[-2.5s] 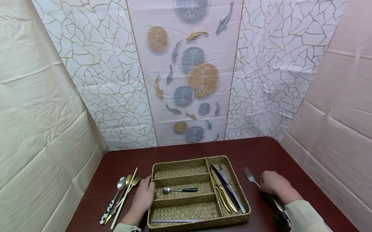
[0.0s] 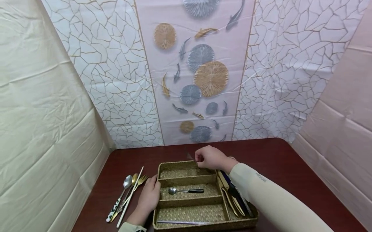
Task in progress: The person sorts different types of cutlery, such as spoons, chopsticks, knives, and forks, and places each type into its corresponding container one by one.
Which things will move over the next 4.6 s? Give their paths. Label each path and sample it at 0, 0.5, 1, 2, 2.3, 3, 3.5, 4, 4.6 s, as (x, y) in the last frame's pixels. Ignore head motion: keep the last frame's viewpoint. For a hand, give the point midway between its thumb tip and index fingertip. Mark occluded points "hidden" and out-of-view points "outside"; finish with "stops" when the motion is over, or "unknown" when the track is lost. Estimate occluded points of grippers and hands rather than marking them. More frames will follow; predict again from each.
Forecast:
silver fork: (199, 162) (193, 169) (189, 173) (187, 174) (187, 174) (191, 174) stops
right hand: (202, 163) (200, 166) (194, 167) (192, 171) (193, 170) (204, 152) (240, 159) (240, 177) (239, 175)

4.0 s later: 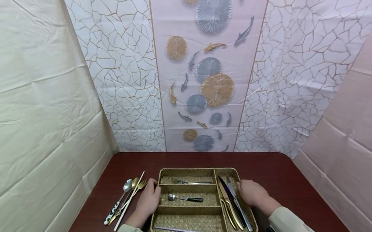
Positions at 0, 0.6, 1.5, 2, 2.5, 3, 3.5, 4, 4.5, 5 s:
white chopstick: (130, 200) (130, 200) (130, 200) (133, 194) (133, 193) (134, 189) (149, 180) (175, 191) (185, 205) (189, 211)
left hand: (162, 184) (163, 183) (157, 185) (139, 193) (136, 196) (138, 190) (154, 177) (180, 192) (190, 206) (193, 213)

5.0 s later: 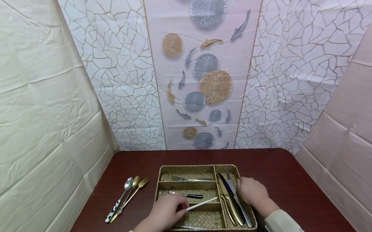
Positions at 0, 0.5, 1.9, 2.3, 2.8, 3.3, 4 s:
gold fork: (130, 198) (130, 198) (130, 198) (138, 191) (139, 191) (141, 189) (148, 183)
left hand: (192, 210) (192, 213) (143, 190) (138, 194) (138, 197) (138, 194) (145, 185)

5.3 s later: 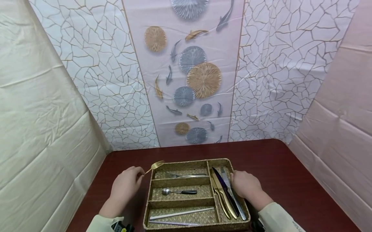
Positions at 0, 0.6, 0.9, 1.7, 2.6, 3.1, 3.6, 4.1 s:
gold fork: (143, 175) (151, 163) (161, 163) (175, 164) (181, 166) (183, 169) stops
left hand: (148, 175) (160, 162) (169, 164) (178, 168) (183, 171) (183, 173) stops

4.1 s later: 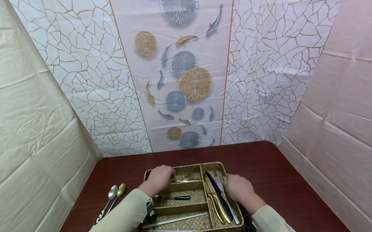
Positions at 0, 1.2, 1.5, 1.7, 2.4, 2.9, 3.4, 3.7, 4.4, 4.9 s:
gold spoon: (114, 202) (114, 202) (114, 202) (114, 202) (114, 202) (109, 201) (109, 201) (109, 202) (111, 197) (119, 188)
left hand: (177, 178) (154, 165) (134, 170) (126, 175) (119, 196) (118, 201) (119, 200) (119, 199) (123, 194) (132, 184)

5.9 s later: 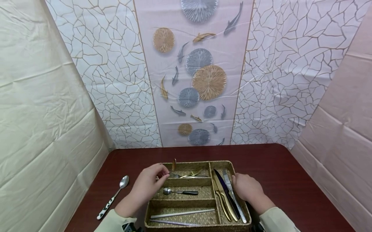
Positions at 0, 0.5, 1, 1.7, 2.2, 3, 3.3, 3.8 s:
gold spoon: (167, 175) (176, 184) (181, 190) (178, 190) (178, 188) (180, 193) (179, 194) (178, 199)
left hand: (173, 175) (181, 185) (185, 190) stops

